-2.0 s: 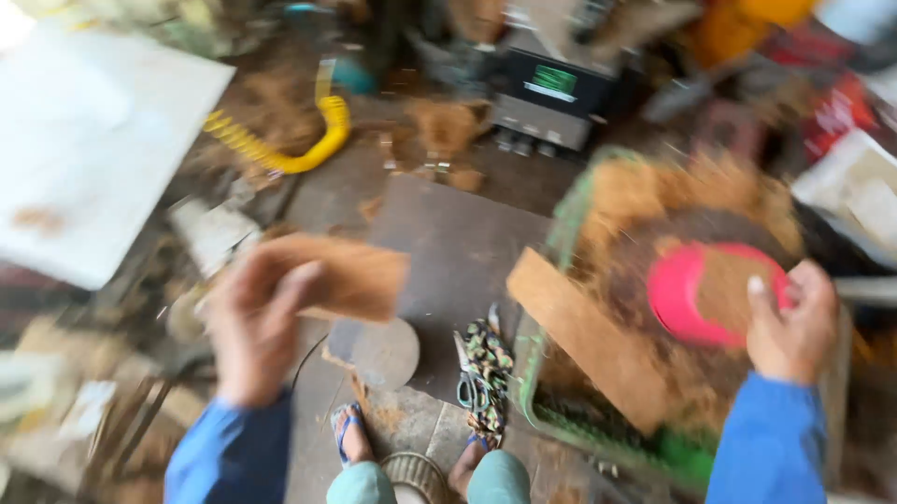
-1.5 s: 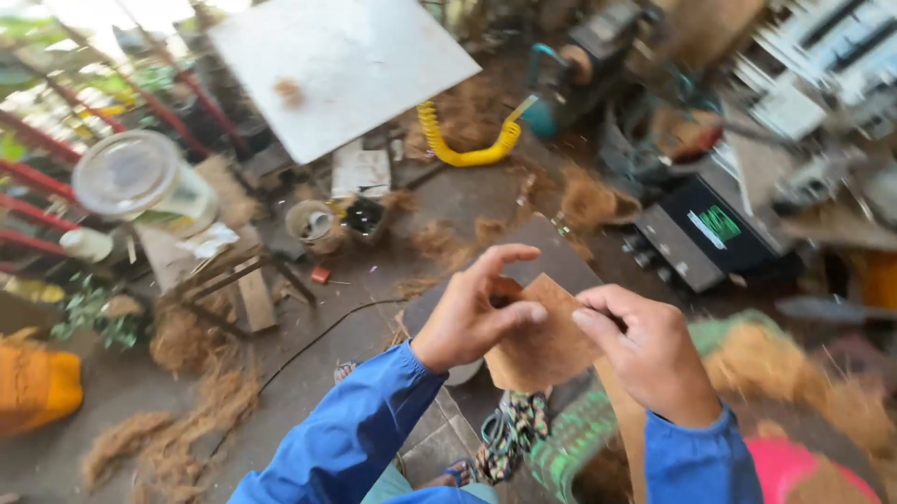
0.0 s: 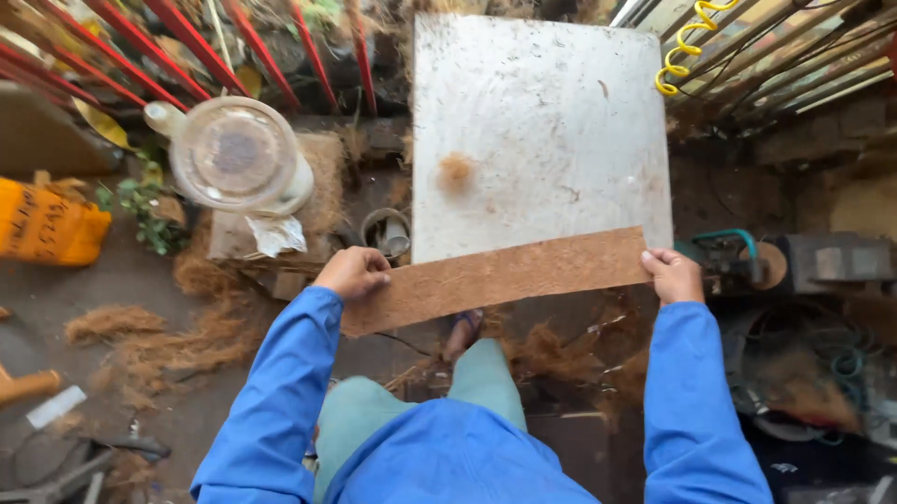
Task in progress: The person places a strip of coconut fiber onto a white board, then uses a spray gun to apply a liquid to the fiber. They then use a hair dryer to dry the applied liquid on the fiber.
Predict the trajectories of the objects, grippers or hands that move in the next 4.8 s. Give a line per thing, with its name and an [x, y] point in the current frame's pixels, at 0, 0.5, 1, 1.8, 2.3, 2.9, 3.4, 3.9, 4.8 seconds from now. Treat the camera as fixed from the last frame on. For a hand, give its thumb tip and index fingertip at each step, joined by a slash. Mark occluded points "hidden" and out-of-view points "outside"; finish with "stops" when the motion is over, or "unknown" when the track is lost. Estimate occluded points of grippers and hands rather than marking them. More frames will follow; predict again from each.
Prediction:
long coconut fiber strip: [498, 277] [520, 243] [506, 248] stops
tuft of loose coconut fiber: [455, 172] [455, 172] [448, 186] [572, 204] [622, 213] [639, 222] [643, 229] [637, 225] [637, 220]
left hand: [389, 280]/[389, 273] [410, 239]/[396, 221] [403, 319]/[388, 306] [533, 208]/[524, 202] [611, 215]/[606, 213] [630, 213]/[625, 213] [643, 218]/[633, 214] [639, 224]/[617, 212] [631, 212]/[615, 209]
right hand: [642, 256]/[646, 253] [565, 193]/[564, 185] [457, 188]/[458, 179] [584, 206]/[582, 205] [635, 208]/[630, 210] [646, 213]/[639, 213] [642, 215]/[636, 213] [638, 209]/[635, 209] [644, 224]/[643, 215]

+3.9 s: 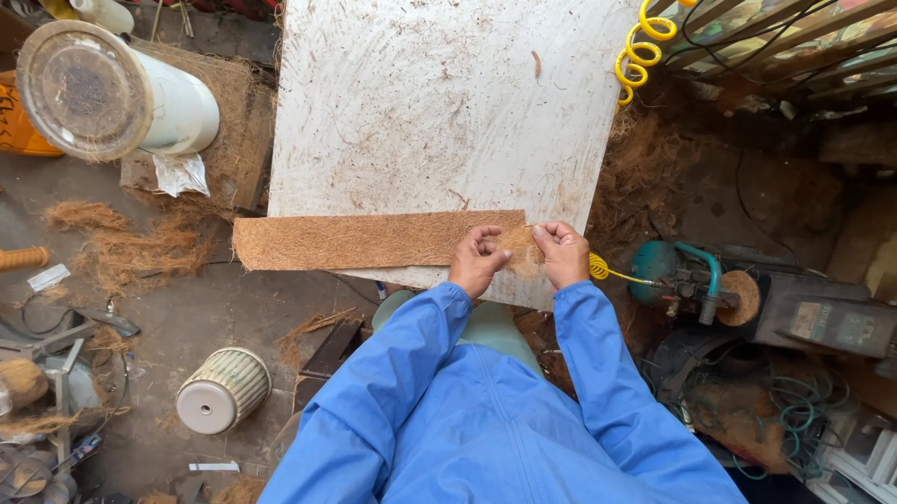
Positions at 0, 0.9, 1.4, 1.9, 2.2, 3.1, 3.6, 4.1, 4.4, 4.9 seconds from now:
tuft of loose coconut fiber: [520, 248] [521, 242] [532, 238] [529, 235] [528, 244] [513, 241] [515, 236] [519, 228] stops
left hand: [512, 251]/[500, 229] [509, 235]/[498, 224] [518, 254]/[523, 234] [519, 230]/[519, 208] [516, 233]/[513, 222] [503, 264]/[494, 264] [507, 266]/[506, 264] [507, 262]/[502, 263] [497, 266]/[491, 263] [405, 214]/[399, 190]
right hand: [534, 227]/[534, 225] [532, 248]/[539, 234] [530, 241]/[538, 227] [527, 255]/[544, 237] [527, 254]/[541, 238] [519, 263]/[534, 250] [520, 264]/[535, 249] [522, 268]/[521, 231] [504, 275]/[512, 235] [515, 265]/[523, 232]

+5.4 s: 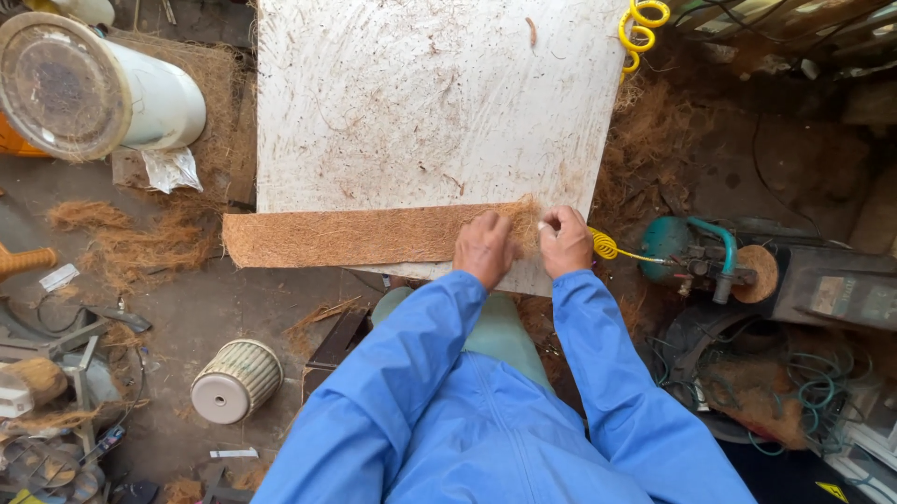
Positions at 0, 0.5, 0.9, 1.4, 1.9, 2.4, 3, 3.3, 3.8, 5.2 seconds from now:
long coconut fiber strip: [376, 237] [378, 237] [376, 245] [332, 249] [312, 249] [293, 251] [273, 253] [1, 238] outside outside
tuft of loose coconut fiber: [526, 224] [523, 229] [527, 240] [489, 181] [451, 166] [450, 164] [500, 167] [460, 55] outside [287, 39]
left hand: [513, 243]/[507, 231] [508, 239]/[505, 213] [501, 228]/[500, 217] [462, 195]/[459, 182] [425, 186]/[421, 179] [418, 174]/[417, 172] [400, 192]/[408, 176] [306, 131]/[333, 84] outside [139, 69]/[154, 4]
right hand: [541, 229]/[545, 221] [536, 227]/[549, 202] [552, 224]/[564, 208] [498, 210]/[505, 196] [478, 190]/[481, 181] [461, 198]/[471, 184] [482, 180]/[491, 169] [437, 83]/[454, 57] [280, 20]/[287, 10] [311, 68]/[321, 26]

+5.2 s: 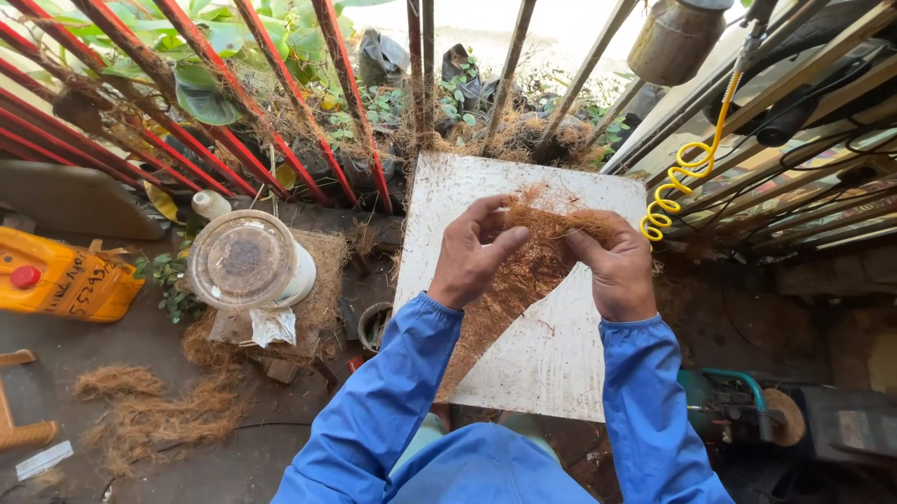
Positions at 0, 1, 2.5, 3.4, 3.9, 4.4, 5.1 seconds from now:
long coconut fiber strip: [505, 298] [496, 247] [524, 196] [525, 203] stops
tuft of loose coconut fiber: [577, 218] [524, 137] [538, 109] [542, 117] [544, 119] [548, 121] [555, 129]
metal spray gun: [684, 34] [684, 34] [826, 119] [721, 185] [718, 187] [693, 199] [790, 97]
left hand: [527, 228]/[516, 203] [505, 172]/[501, 163] [528, 128]/[519, 119] [535, 145]/[527, 132] [537, 147]/[527, 135] [541, 153]/[537, 141] [534, 165]/[534, 151]
right hand: [566, 233]/[573, 215] [717, 168]/[725, 159] [722, 169]/[718, 161] [670, 216]/[658, 203] [675, 205]/[668, 197] [655, 212]/[654, 203] [779, 94]/[769, 105]

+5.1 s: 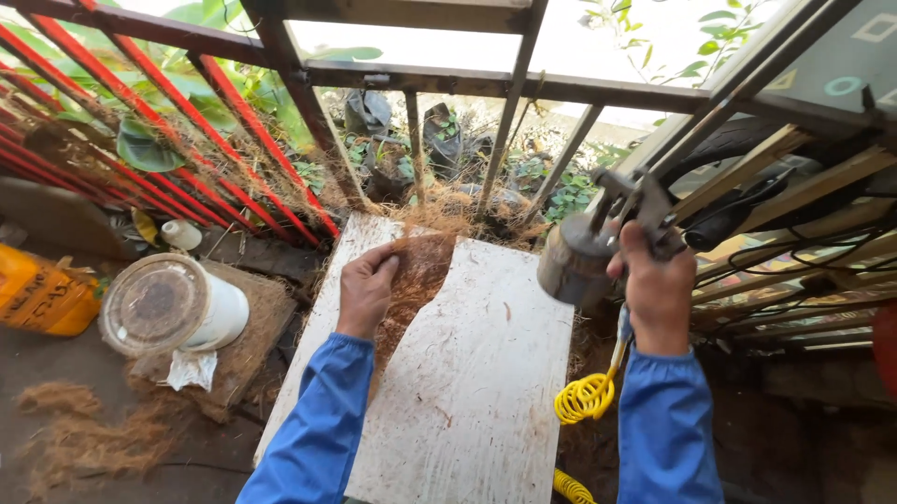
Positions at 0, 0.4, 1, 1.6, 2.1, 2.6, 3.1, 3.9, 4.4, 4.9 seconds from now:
long coconut fiber strip: [409, 291] [411, 295] [406, 308] [416, 308] [423, 327] [493, 292] [421, 336] [369, 405] stops
tuft of loose coconut fiber: [439, 220] [439, 226] [424, 234] [434, 240] [479, 263] [554, 241] [519, 375] [498, 423] stops
metal spray gun: [603, 238] [617, 130] [570, 109] [560, 128] [560, 128] [560, 128] [560, 128] hidden hidden hidden
left hand: [396, 259]/[402, 243] [396, 272]/[402, 251] [377, 276]/[377, 250] [380, 279]/[374, 247] [377, 292]/[372, 252] [401, 330]/[396, 329] [318, 317]/[322, 321] [360, 463]/[356, 434] [263, 473]/[245, 467] [221, 424]/[230, 428]
right hand: [627, 223]/[619, 232] [661, 89]/[650, 96] [611, 67]/[614, 74] [540, 243]/[544, 218] [467, 281]/[474, 259] [551, 264]/[563, 230] [509, 359]/[506, 346] [557, 427]/[557, 407] [544, 423]/[547, 407] [329, 382]/[326, 376]

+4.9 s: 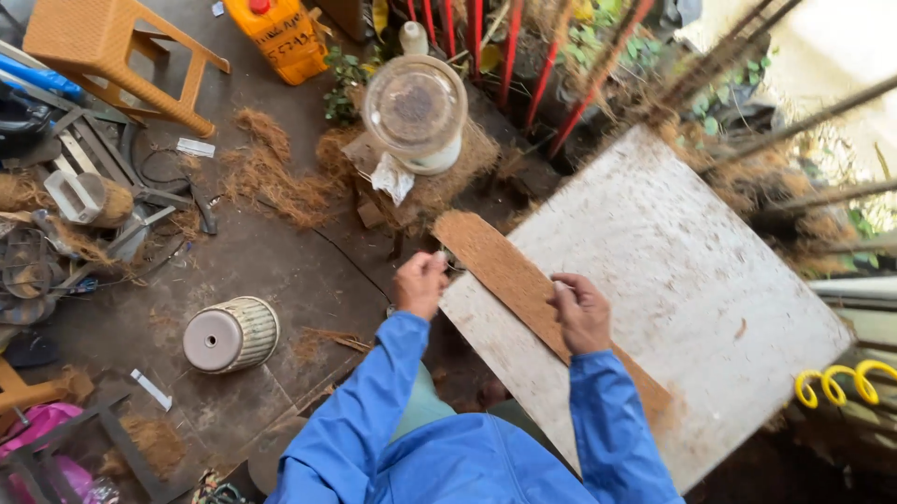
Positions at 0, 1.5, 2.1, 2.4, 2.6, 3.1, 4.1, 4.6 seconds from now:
left hand: [442, 255]/[445, 263] outside outside outside outside outside outside outside
right hand: [559, 285]/[555, 277] outside outside outside outside outside outside outside

